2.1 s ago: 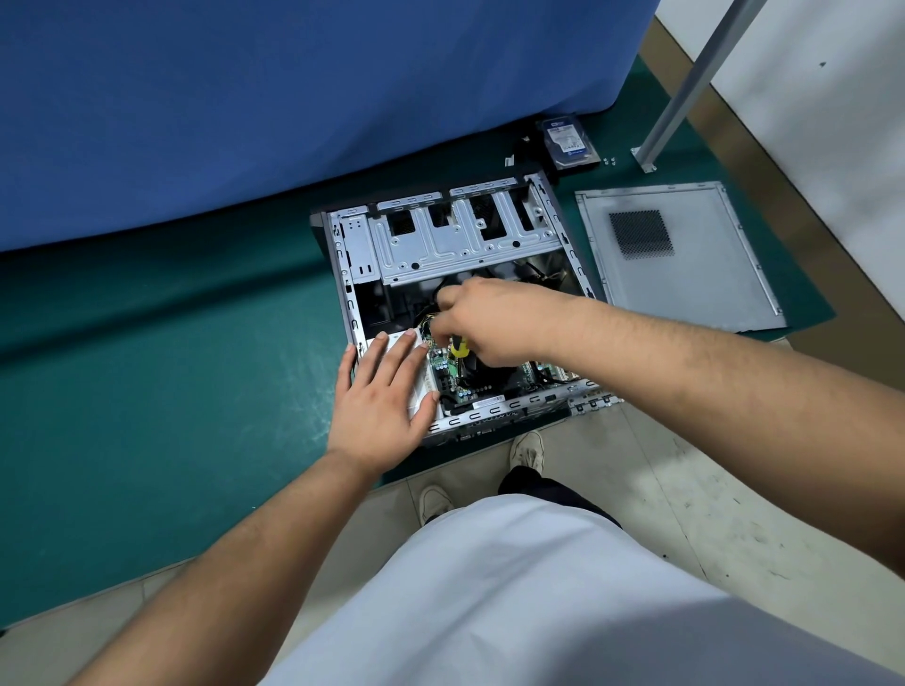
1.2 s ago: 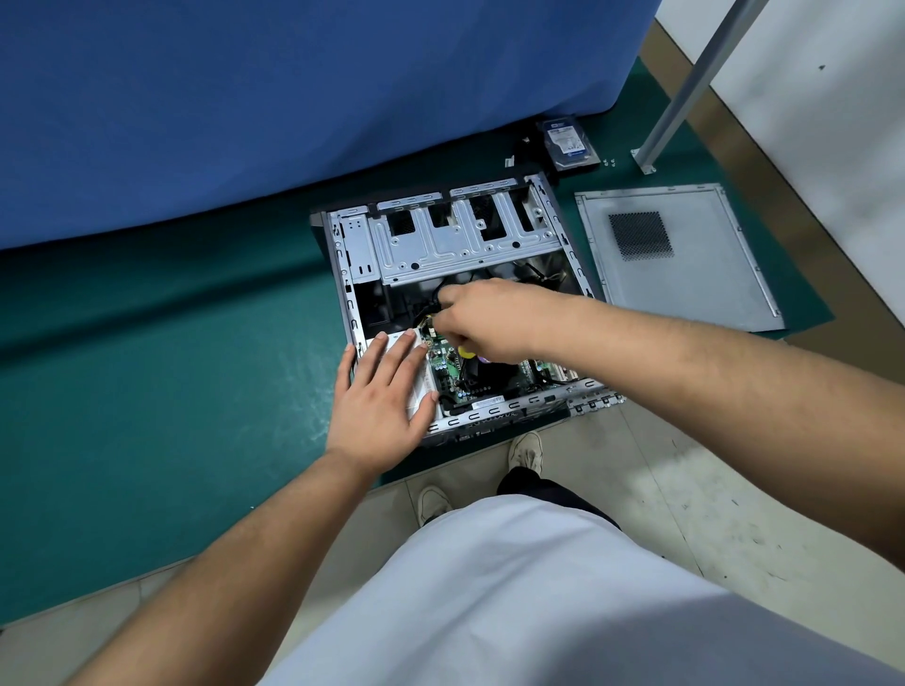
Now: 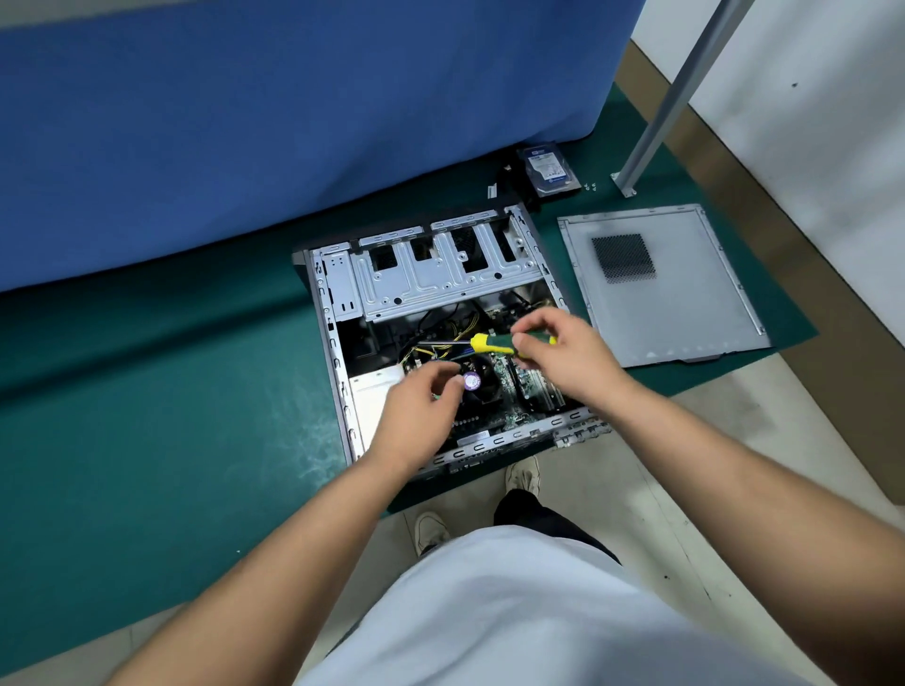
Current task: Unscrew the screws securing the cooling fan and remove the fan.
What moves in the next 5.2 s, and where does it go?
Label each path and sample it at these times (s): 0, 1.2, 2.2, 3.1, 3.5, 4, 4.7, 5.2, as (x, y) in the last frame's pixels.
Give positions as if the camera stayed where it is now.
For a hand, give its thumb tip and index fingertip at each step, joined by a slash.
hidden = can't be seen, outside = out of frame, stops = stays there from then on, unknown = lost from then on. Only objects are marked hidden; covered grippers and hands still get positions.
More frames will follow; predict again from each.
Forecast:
yellow and green screwdriver: (484, 344) (587, 307) (585, 317) stops
black cooling fan with heatsink: (472, 383) (472, 383) (472, 383) (471, 384) (491, 346) (443, 219) (438, 233) (438, 252)
left hand: (455, 375)/(459, 370) (457, 289)/(442, 263) (466, 313)/(456, 279) (475, 400)/(452, 349) (510, 369)/(477, 300) (471, 212)/(432, 215) (455, 221)/(452, 234) (465, 242)/(436, 260)
right hand: (516, 338)/(514, 335) (585, 312)/(599, 321) (569, 275)/(572, 258) (502, 406)/(475, 345) (521, 365)/(482, 297) (517, 234)/(517, 186) (497, 318)/(489, 312) (462, 316)/(458, 314)

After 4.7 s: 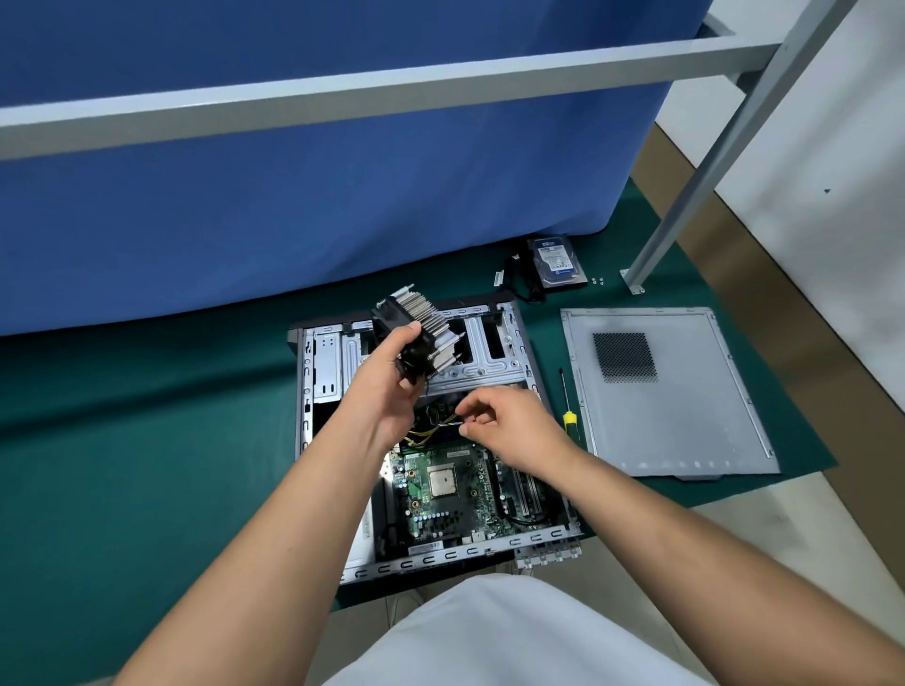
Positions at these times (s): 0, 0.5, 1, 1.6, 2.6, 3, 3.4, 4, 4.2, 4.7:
black cooling fan with heatsink: (417, 332) (422, 346) (429, 369) (454, 388) (450, 368) (487, 354) (500, 337) (577, 281) (588, 272) (561, 234)
left hand: (426, 330)/(425, 340) (438, 347)/(417, 355) (451, 374)/(417, 375) (484, 402)/(438, 371) (477, 401)/(438, 340) (473, 340)/(461, 332) (486, 316)/(480, 335) (516, 259)/(509, 271) (488, 270)/(473, 276) (480, 279)/(463, 283)
right hand: (463, 425)/(457, 416) (410, 434)/(406, 433) (479, 348)/(475, 348) (475, 335)/(468, 336) (476, 350)/(477, 354) (511, 343)/(509, 334) (520, 329)/(526, 300) (570, 287)/(594, 267) (580, 273)/(607, 261) (550, 238)/(576, 230)

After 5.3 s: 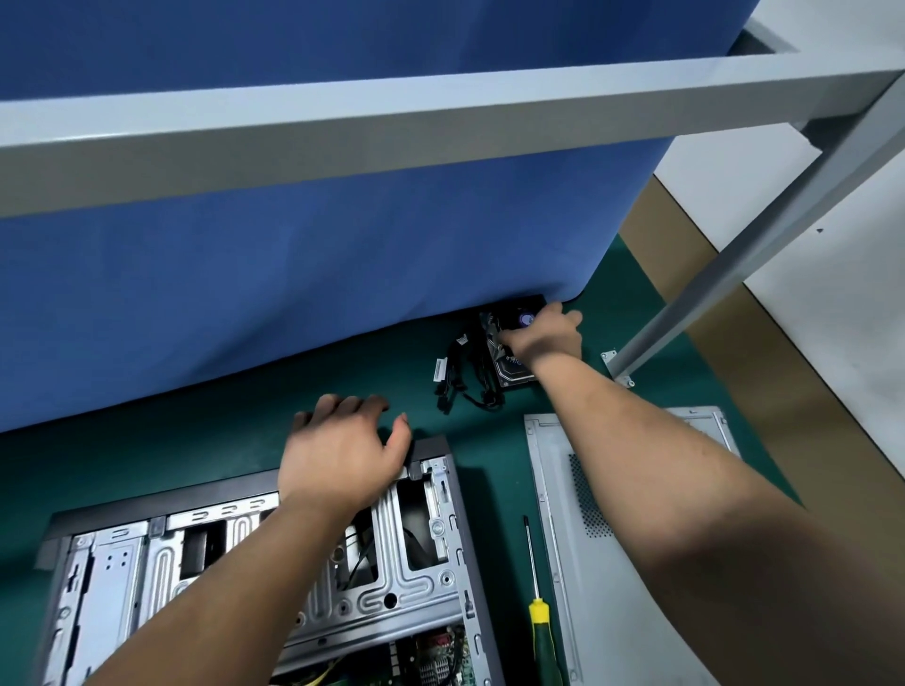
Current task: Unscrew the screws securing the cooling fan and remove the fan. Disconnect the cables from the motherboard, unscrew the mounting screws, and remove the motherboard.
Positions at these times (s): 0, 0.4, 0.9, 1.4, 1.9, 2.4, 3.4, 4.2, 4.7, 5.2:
left hand: (397, 418)/(379, 412) (395, 417)/(377, 415) (368, 557)/(372, 498) outside outside outside outside outside outside outside
right hand: (499, 331)/(543, 320) (496, 342)/(542, 326) (437, 624)/(450, 535) outside outside outside outside outside outside outside

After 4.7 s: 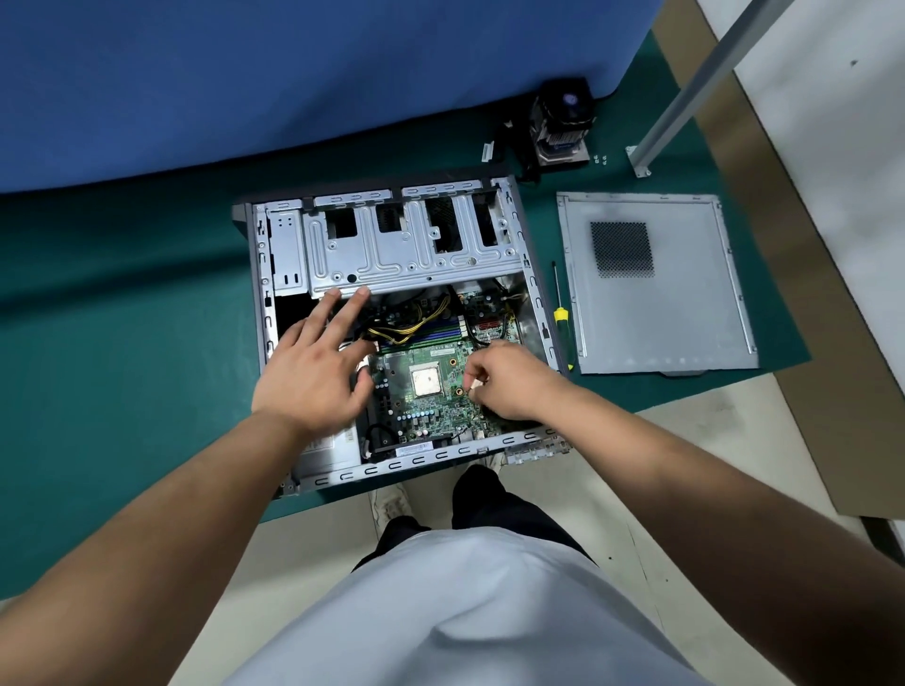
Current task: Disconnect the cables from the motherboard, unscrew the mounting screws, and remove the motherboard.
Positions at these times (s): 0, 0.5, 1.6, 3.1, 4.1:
thin cable with white connector: (475, 388) (465, 414) (427, 421) (380, 439) (438, 427)
left hand: (368, 366)/(368, 353) (422, 400)/(421, 386) (437, 437)/(439, 441) (388, 482)/(385, 451) (455, 427)/(446, 431)
right hand: (472, 397)/(466, 392) (463, 424)/(451, 413) (457, 436)/(453, 435) (471, 429)/(458, 439) (486, 362)/(470, 360)

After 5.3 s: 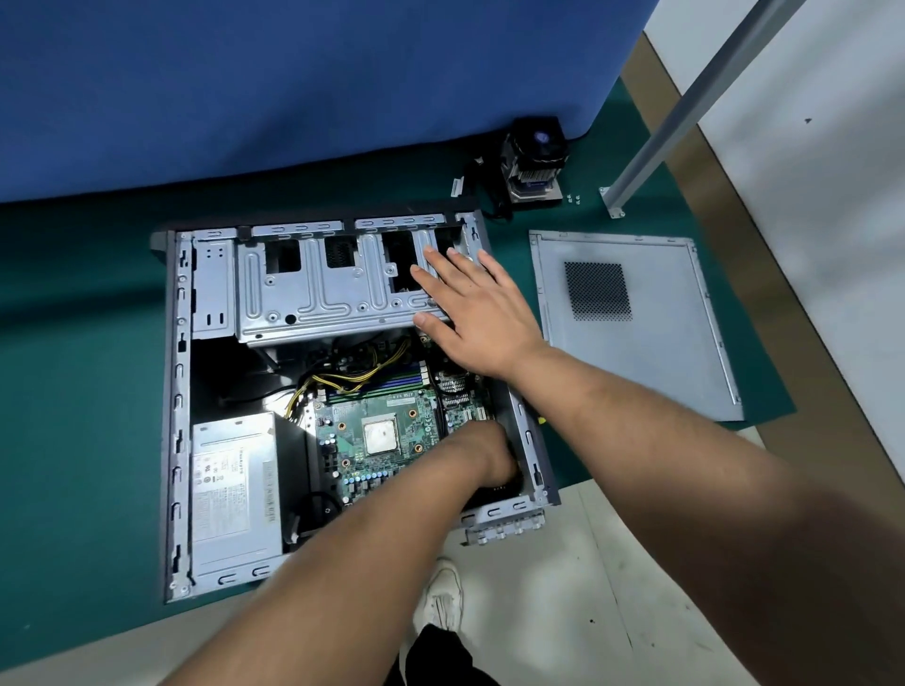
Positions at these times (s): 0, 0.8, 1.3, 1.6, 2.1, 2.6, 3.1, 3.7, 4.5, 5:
black cable with orange connector: (443, 429) (440, 440) (440, 438) (442, 434) (442, 434) (479, 464) (449, 482) stops
left hand: (503, 461)/(494, 454) (478, 455)/(487, 443) (480, 452)/(487, 442) (494, 454)/(495, 455) (495, 458)/(496, 457) (503, 434)/(481, 442) (409, 401)/(411, 396) (341, 370)/(349, 315) (408, 415)/(427, 383) (482, 360)/(464, 354)
right hand: (421, 311)/(420, 265) (420, 311)/(421, 265) (421, 311)/(422, 266) (420, 312)/(421, 266) (421, 311)/(422, 266) (420, 312)/(421, 268) (424, 305)/(420, 267) (418, 280)/(421, 237) (408, 267)/(401, 210) (405, 266)/(399, 208)

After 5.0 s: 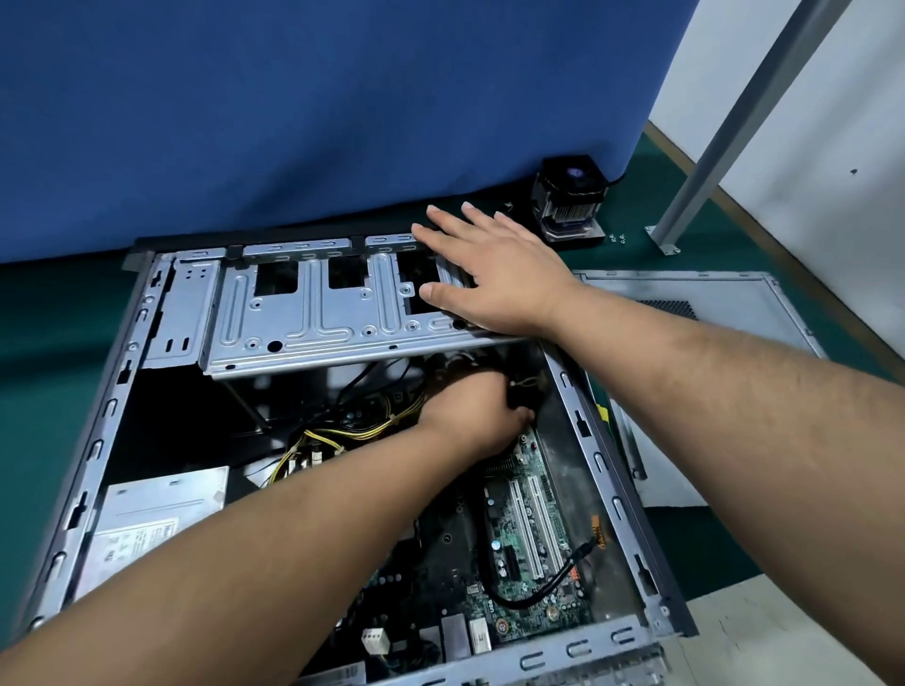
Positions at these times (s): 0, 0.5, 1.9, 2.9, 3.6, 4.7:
left hand: (528, 411)/(504, 405) (520, 405)/(506, 401) (521, 400)/(507, 394) (522, 399)/(508, 393) (482, 385)/(490, 379) (501, 387)/(506, 368)

